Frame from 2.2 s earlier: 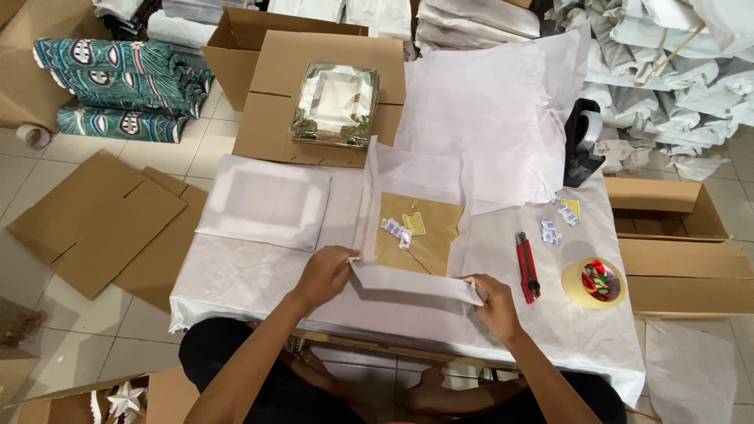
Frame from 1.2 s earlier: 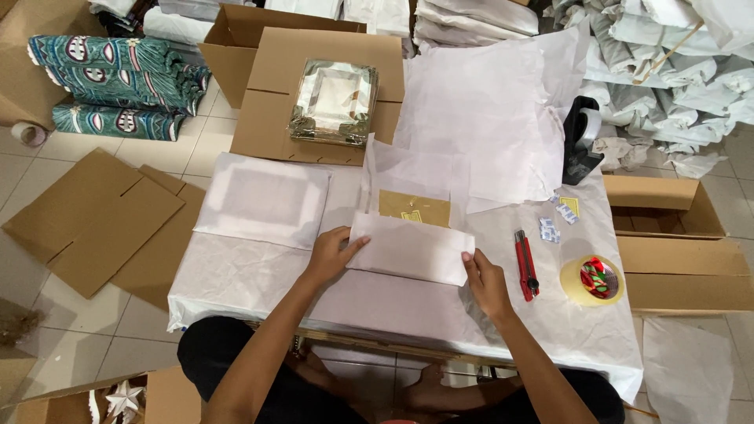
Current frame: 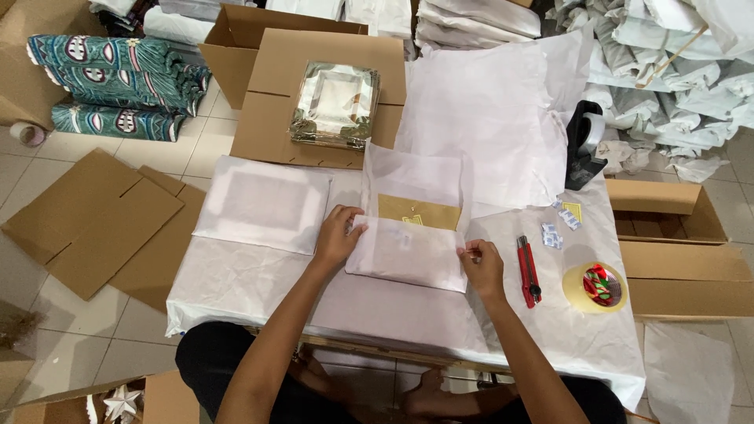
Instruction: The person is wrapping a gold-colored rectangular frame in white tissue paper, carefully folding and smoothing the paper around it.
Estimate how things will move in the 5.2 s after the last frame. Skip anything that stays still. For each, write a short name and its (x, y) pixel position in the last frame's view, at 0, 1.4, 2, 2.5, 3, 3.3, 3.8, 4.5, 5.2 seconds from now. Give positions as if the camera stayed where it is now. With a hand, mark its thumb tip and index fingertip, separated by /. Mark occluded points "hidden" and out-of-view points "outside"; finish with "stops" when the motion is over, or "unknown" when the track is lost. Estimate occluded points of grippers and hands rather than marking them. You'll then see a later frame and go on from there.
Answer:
left hand: (364, 225)/(361, 214) (371, 225)/(367, 191) (372, 226)/(368, 190) (371, 224)/(366, 190) (372, 223)/(373, 196) (372, 226)/(373, 191) (373, 228)/(374, 180) (375, 228)/(374, 173) (372, 227)/(366, 185)
right hand: (460, 249)/(467, 250) (453, 238)/(463, 209) (451, 239)/(461, 203) (453, 239)/(460, 208) (455, 238)/(463, 213) (453, 239)/(461, 207) (452, 242)/(459, 203) (454, 242)/(461, 196) (455, 236)/(462, 195)

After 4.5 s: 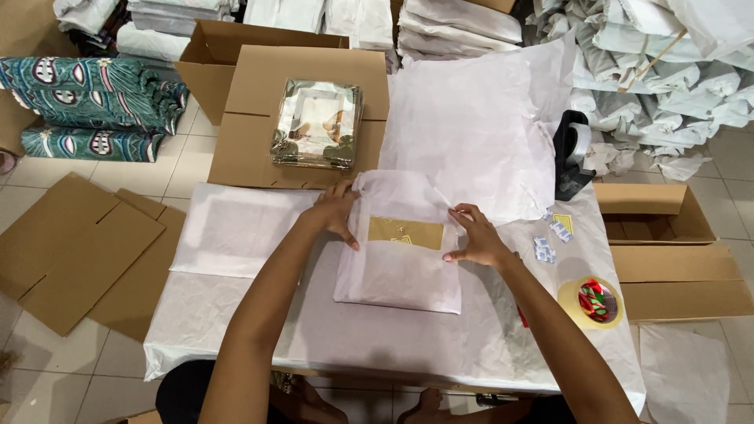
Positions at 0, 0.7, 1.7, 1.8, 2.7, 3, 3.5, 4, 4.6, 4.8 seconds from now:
left hand: (362, 254)/(359, 194) (359, 252)/(351, 208) (355, 250)/(361, 219) (356, 251)/(364, 227) (418, 289)/(410, 259) (421, 288)/(412, 257) (426, 292)/(417, 260) (425, 294)/(450, 269) stops
right hand: (445, 262)/(450, 214) (445, 257)/(451, 214) (446, 227)/(461, 204) (444, 226)/(463, 204) (451, 222)/(452, 214) (454, 236)/(454, 228) (441, 242)/(459, 235) (446, 234)/(451, 234) (444, 235)/(442, 217) (448, 225)/(446, 213)

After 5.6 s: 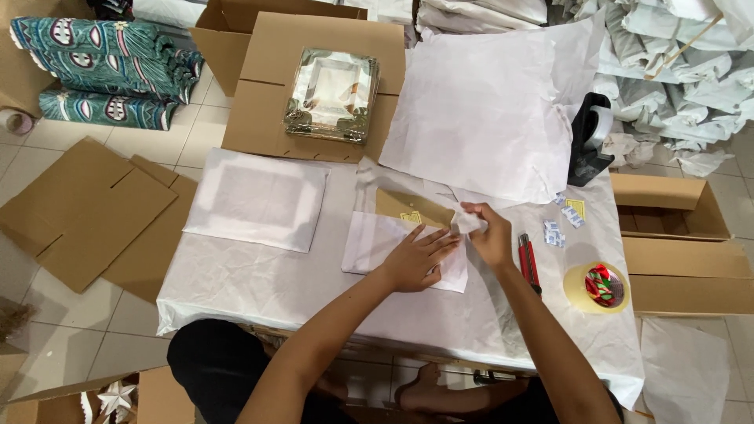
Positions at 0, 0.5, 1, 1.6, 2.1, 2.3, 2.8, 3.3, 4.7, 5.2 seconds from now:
left hand: (437, 270)/(460, 246) (438, 269)/(454, 248) (438, 268)/(445, 251) (372, 197)/(353, 194) (360, 182)/(363, 185) (360, 195)/(361, 196) (360, 212)/(363, 214) (358, 213)/(362, 215) (409, 264)/(407, 242) (410, 263)/(409, 238)
right hand: (464, 225)/(463, 212) (458, 241)/(457, 238) (453, 251)/(454, 246) (453, 255)/(452, 246) (453, 254)/(452, 245) (453, 254)/(452, 244) (454, 253)/(452, 244) (456, 253)/(458, 240) (467, 254)/(464, 251) (430, 240)/(432, 224)

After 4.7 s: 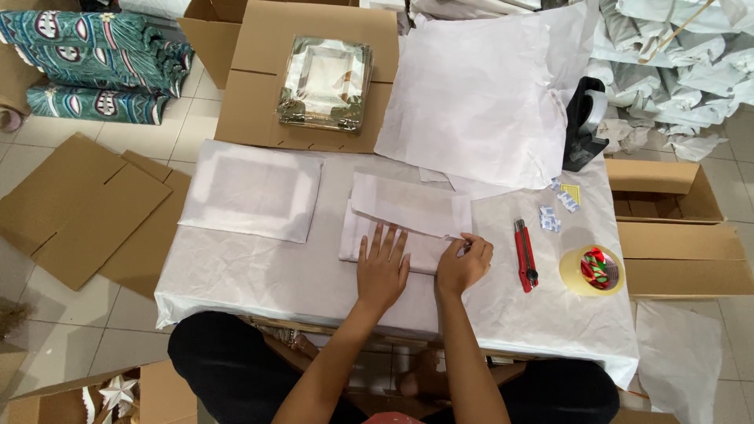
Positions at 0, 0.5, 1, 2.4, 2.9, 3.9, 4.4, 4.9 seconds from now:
piece of clear tape: hidden hidden hidden hidden (608, 130) (601, 139) (601, 144) (595, 145)
right hand: (465, 243)/(462, 240) (429, 230)/(429, 214) (418, 238)/(412, 228) (571, 181)/(568, 170) (616, 132)/(610, 133) (606, 146)/(649, 149) (597, 145)/(606, 155) (590, 149)/(594, 155)

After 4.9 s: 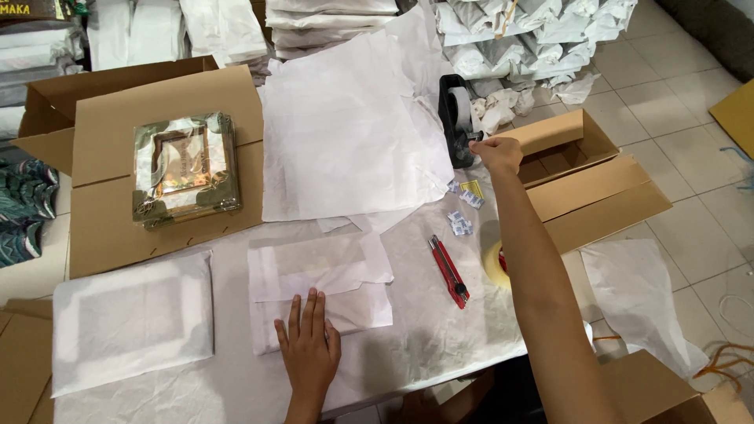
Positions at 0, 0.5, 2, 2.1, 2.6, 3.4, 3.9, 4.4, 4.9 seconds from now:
white tissue wrapping paper: (319, 290) (319, 290) (312, 292) (312, 292) (311, 293) (308, 297) (310, 303) (316, 301) (307, 301)
piece of clear tape: (469, 143) (483, 147) (315, 294) (314, 295) (309, 297) (313, 306) (313, 306) (311, 304) (301, 292)
left hand: (326, 325)/(322, 295) (326, 325)/(321, 294) (326, 323)/(311, 300) (328, 323)/(311, 301) (327, 323)/(311, 298) (325, 322)/(305, 299) (311, 335)/(272, 304) (308, 346)/(272, 305) (295, 341)/(260, 302)
right hand: (470, 144)/(476, 149) (483, 160)/(483, 165) (322, 290)/(333, 280) (320, 293)/(333, 285) (319, 296)/(334, 301) (341, 289)/(348, 274) (333, 339)/(360, 282) (359, 336)/(365, 295) (382, 308)/(369, 286)

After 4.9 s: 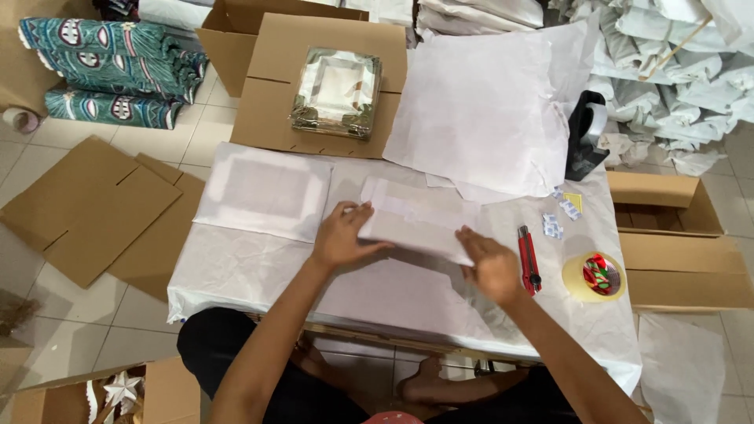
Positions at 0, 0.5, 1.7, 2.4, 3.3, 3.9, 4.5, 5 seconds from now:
white tissue wrapping paper: (417, 219) (422, 190) (260, 185) (267, 187) (260, 186) stops
white tissue paper sheet: (481, 114) (481, 114) (481, 114) (481, 114) (481, 114) (474, 113) (455, 137) (435, 212)
left hand: (392, 248)/(372, 210) (351, 155)/(348, 152) (203, 155)/(214, 177) (215, 156)/(206, 167) (384, 230)/(375, 208) (382, 230)/(375, 208) (377, 222)/(374, 211) (367, 233)/(357, 220)
right hand: (461, 259)/(459, 236) (477, 181)/(482, 179) (391, 230)/(385, 228) (391, 231)/(383, 228) (434, 214)/(432, 197) (451, 188)/(451, 183) (449, 212)/(444, 203) (432, 305)/(427, 293)

